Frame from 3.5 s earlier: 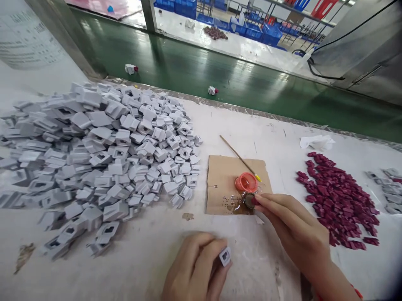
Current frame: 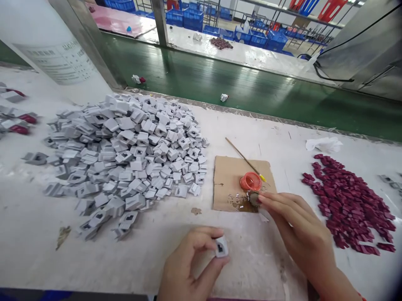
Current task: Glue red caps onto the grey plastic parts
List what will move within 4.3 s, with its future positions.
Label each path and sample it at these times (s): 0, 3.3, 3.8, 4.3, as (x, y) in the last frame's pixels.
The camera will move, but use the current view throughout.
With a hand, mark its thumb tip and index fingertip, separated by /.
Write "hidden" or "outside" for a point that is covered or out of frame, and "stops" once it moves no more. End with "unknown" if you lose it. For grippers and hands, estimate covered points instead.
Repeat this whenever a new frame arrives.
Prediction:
grey plastic part: (221, 247) (221, 95) stops
red cap: (259, 200) (225, 96) stops
red cap: hidden (267, 201) (259, 198) (245, 240)
right hand: (271, 207)/(260, 200) (274, 207)/(270, 200) (268, 204)/(260, 197) (259, 253)/(250, 243)

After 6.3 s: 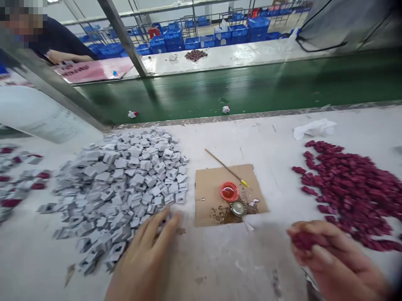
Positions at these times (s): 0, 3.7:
red cap: (303, 241) (230, 108)
left hand: (154, 248)/(177, 218) (170, 218)/(185, 207)
right hand: (310, 245)/(299, 234) (285, 243)/(276, 230)

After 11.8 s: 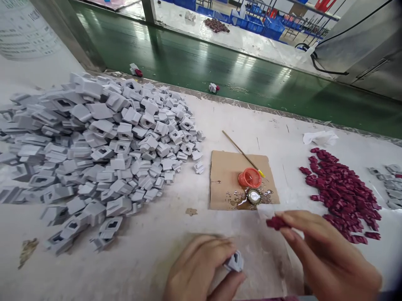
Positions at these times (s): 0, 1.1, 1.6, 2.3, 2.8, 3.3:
grey plastic part: (235, 262) hidden (341, 77) (331, 82) (326, 85) (326, 85)
red cap: (275, 222) hidden hidden hidden (328, 86) (328, 86)
pile of red caps: (342, 192) (342, 192) (349, 193) (329, 185) (335, 194) (312, 200)
right hand: (284, 229)/(282, 223) (278, 257)/(288, 233) (332, 216)/(368, 205) (361, 201)/(393, 188) (331, 221)/(350, 194) (354, 173)/(334, 162)

